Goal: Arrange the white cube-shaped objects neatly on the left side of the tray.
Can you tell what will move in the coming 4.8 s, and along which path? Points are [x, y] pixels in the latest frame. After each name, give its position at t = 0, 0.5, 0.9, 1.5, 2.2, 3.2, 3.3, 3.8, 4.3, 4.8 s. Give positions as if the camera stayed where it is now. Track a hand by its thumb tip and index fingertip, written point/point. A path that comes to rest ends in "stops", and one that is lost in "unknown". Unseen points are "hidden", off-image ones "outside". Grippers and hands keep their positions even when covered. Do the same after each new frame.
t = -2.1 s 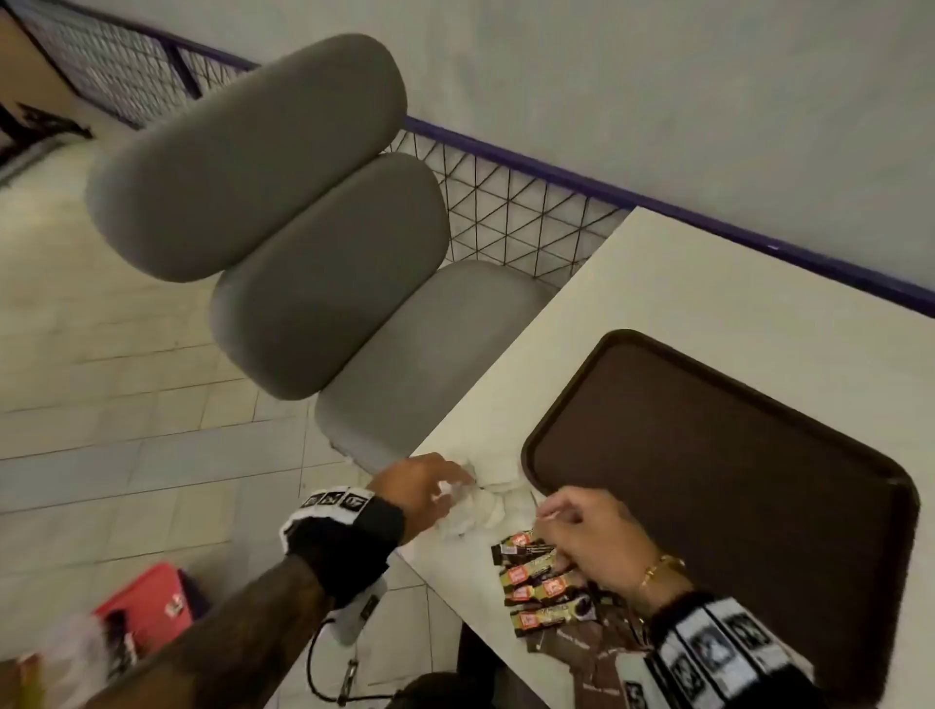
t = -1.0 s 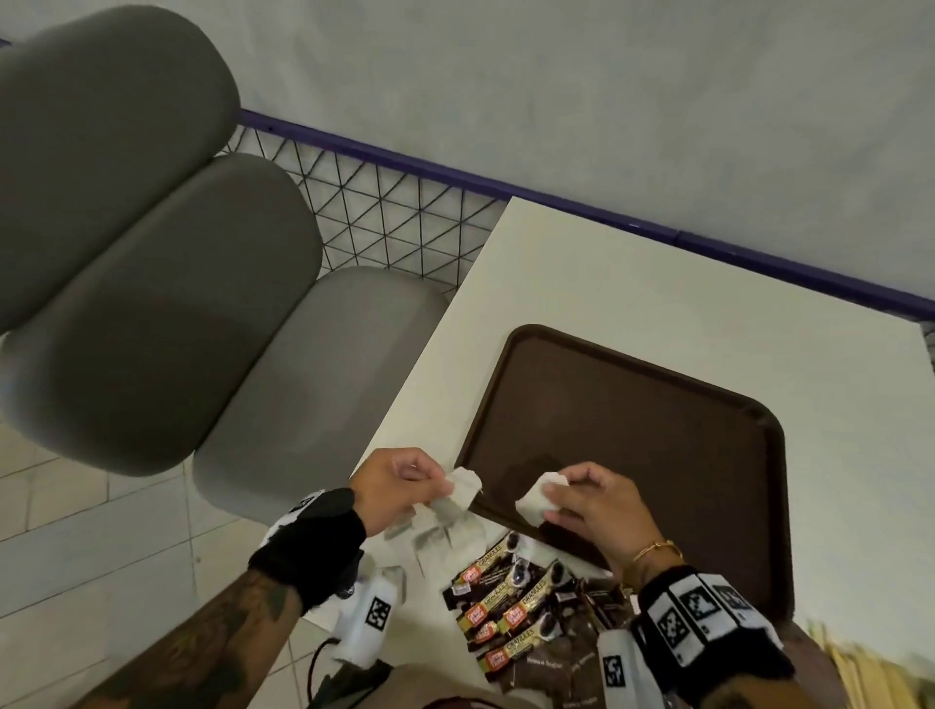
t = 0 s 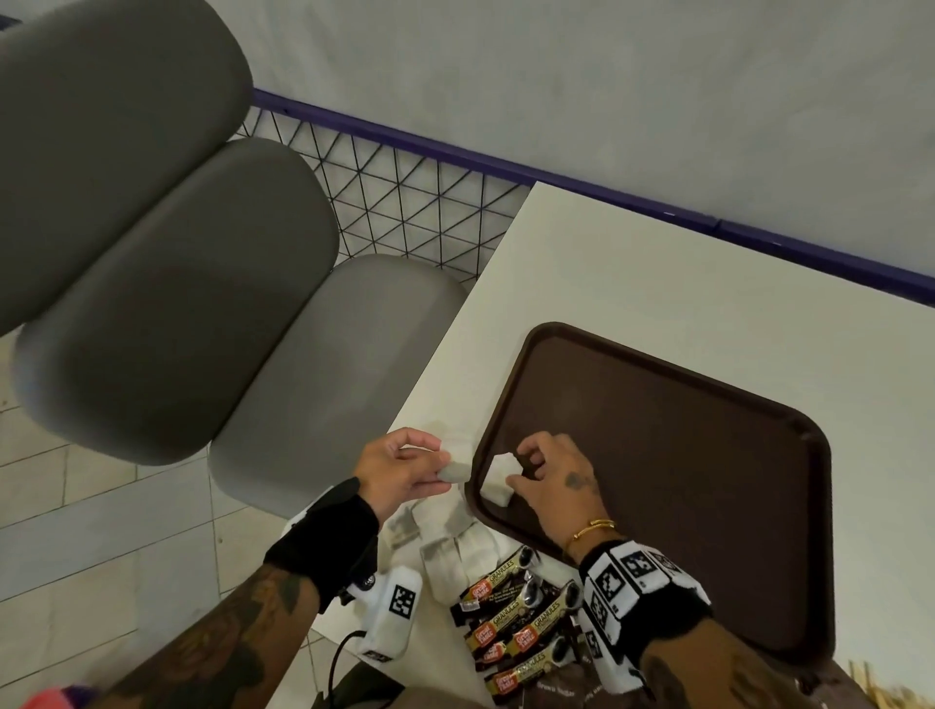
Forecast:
white tea bag: [456, 463] [473, 456] [504, 463] [531, 498] [527, 496] [525, 496] [531, 499] [529, 498] stops
white tea bag: hidden hidden hidden hidden hidden hidden hidden [445, 497] [477, 483] [541, 435]
white tea bag: hidden hidden hidden [447, 507] [446, 510] [445, 512] [445, 513] [439, 511] [455, 517] [442, 467]
left hand: [448, 458]/[439, 452] [465, 457]/[457, 449] [491, 465]/[490, 454] [439, 508]/[447, 477] [438, 501]/[441, 481] [438, 505]/[441, 486] [438, 507]/[440, 490] [433, 501]/[433, 494] [460, 502]/[463, 477] [442, 462]/[435, 451]
right hand: [511, 479]/[517, 457] [505, 459]/[504, 464] [505, 483]/[520, 471] [531, 513]/[552, 504] [515, 485]/[514, 471] [525, 486]/[519, 476] [547, 495]/[539, 485] [469, 513]/[472, 482] [480, 493]/[490, 489] [546, 444]/[551, 442]

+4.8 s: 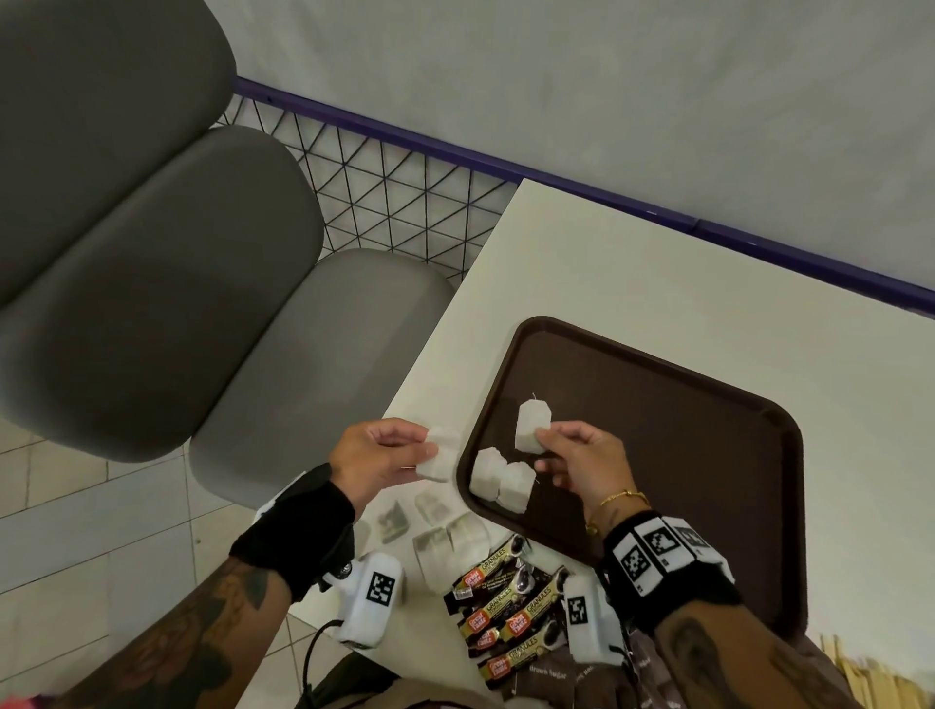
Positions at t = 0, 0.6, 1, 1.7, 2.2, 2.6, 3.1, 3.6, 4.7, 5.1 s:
white tea bag: [532, 425] [502, 426] stops
white tea bag: [437, 456] [436, 434] [456, 427] [526, 426] [531, 438] stops
white tea bag: [467, 535] [467, 535] [467, 535] [467, 535] [467, 535] [467, 535] [460, 535] [495, 485] [534, 387] [513, 386]
white tea bag: [435, 504] [435, 504] [435, 504] [435, 504] [435, 504] [447, 499] [432, 480] [441, 466] [447, 426] [441, 428]
left hand: [436, 452]/[429, 441] [429, 437]/[421, 429] [449, 430]/[440, 423] [464, 451]/[460, 450] [415, 474]/[412, 472] [448, 507]/[439, 479] [433, 483]/[422, 483] [439, 464]/[428, 445] [442, 432]/[436, 405] [432, 430]/[430, 418]
right hand: [537, 434]/[542, 433] [509, 430]/[514, 433] [516, 407]/[528, 423] [528, 437]/[530, 439] [531, 448]/[544, 447] [482, 533]/[501, 532] [468, 534]/[480, 535] [508, 490]/[512, 478] [539, 387]/[546, 382] [519, 386]/[524, 381]

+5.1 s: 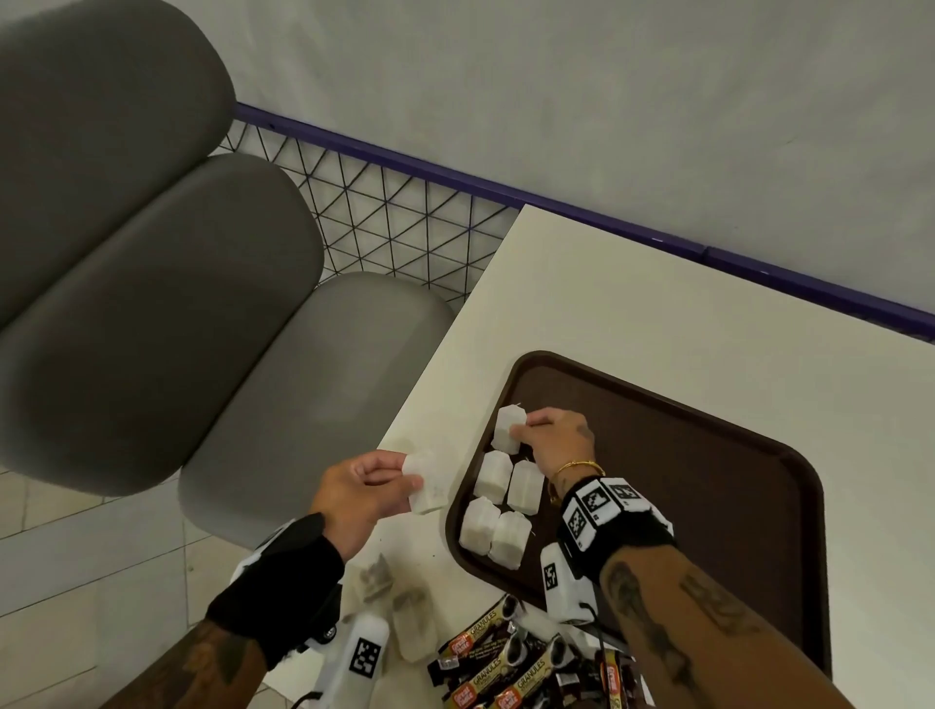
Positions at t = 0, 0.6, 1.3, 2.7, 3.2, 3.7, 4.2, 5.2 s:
white tea bag: [427, 481] [470, 472] [541, 438] stops
white tea bag: [415, 621] [415, 621] [415, 621] [475, 528] [548, 443] [535, 385] [526, 396] [523, 398]
white tea bag: [375, 577] [375, 577] [375, 577] [405, 542] [441, 494] [426, 486] [439, 471] [550, 401]
left hand: [418, 481]/[416, 468] [464, 472]/[462, 459] [403, 502]/[399, 495] [403, 550]/[400, 533] [437, 498]/[432, 468] [425, 486]/[416, 460] [436, 473]/[425, 447] [400, 496]/[393, 473]
right hand: [515, 427]/[521, 422] [472, 497]/[474, 489] [545, 449]/[544, 455] [484, 535]/[482, 495] [563, 448]/[558, 447] [543, 393]/[544, 394] [531, 389]/[543, 394] [548, 404]/[562, 409]

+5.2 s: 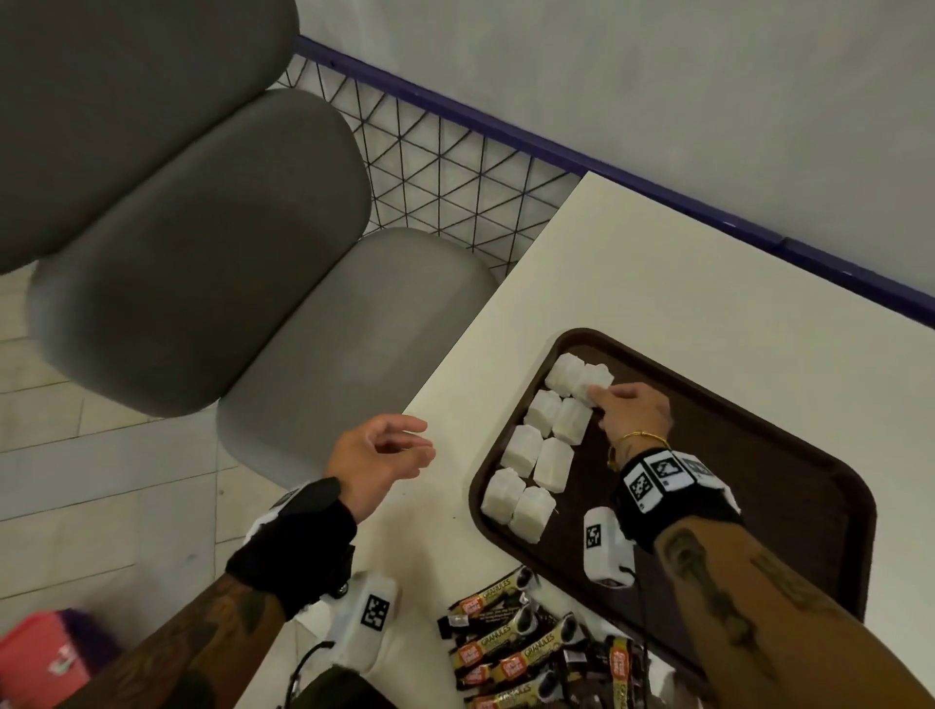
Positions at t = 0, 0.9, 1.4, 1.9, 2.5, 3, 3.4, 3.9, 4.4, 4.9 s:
white tea bag: hidden [382, 595] [458, 481] hidden hidden hidden hidden hidden hidden [571, 360]
left hand: [429, 454]/[425, 431] [366, 588]/[371, 569] [394, 496]/[390, 478] unknown
right hand: [589, 384]/[603, 391] [374, 594]/[373, 559] [472, 475]/[473, 471] unknown

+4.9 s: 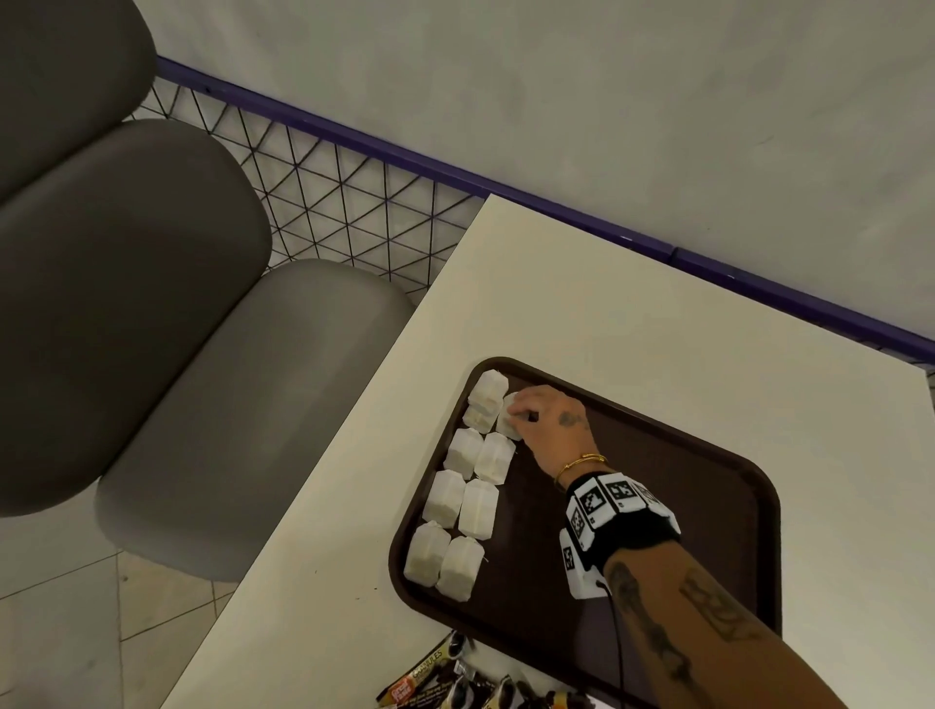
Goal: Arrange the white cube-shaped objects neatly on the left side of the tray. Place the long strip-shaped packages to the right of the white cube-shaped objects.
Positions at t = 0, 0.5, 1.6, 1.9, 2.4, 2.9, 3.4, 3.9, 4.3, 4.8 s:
black and gold coffee stick: hidden hidden [418, 695] [438, 676] [446, 670] [528, 629] [519, 626] [517, 624] [517, 624] [509, 617]
black and gold coffee stick: hidden hidden outside outside outside [623, 648] [582, 605] [549, 594] [543, 586] [512, 600]

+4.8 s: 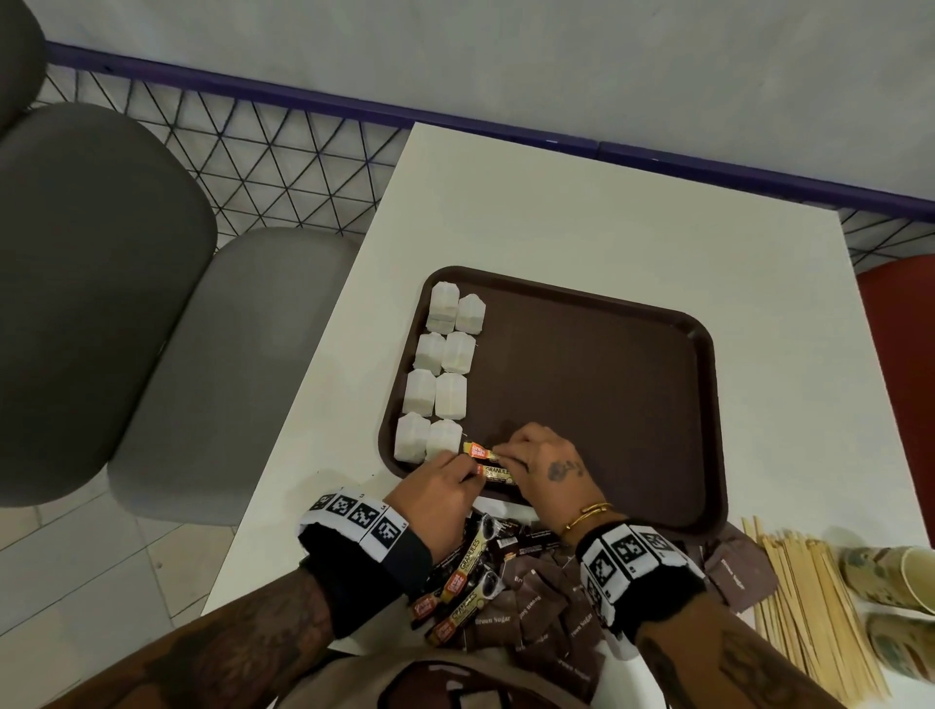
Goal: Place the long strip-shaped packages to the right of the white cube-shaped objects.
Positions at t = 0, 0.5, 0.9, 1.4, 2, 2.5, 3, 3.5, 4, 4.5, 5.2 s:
black and gold coffee stick: hidden hidden hidden [526, 542] [523, 460] [507, 424] [500, 413] [513, 412] [503, 432] stops
black and gold coffee stick: hidden hidden hidden hidden [472, 441] [460, 413] [457, 401] [449, 391] [443, 395] [481, 407] [520, 401]
left hand: [446, 531]/[472, 503] [441, 506]/[464, 489] [477, 493]/[479, 486] [485, 569]/[459, 556] [483, 437]/[492, 430] [476, 399]/[476, 414] [466, 385]/[470, 399] [453, 403]/[465, 384] [442, 407]/[427, 373] [470, 424]/[480, 392] [446, 396]/[442, 381]
right hand: [499, 460]/[493, 453] [507, 475]/[498, 458] [506, 507]/[502, 492] [524, 541]/[511, 532] [525, 457]/[526, 450] [513, 441]/[516, 418] [514, 427]/[510, 408] [519, 419]/[519, 404] [506, 432]/[500, 423] [501, 391]/[498, 383] [522, 406]/[518, 393]

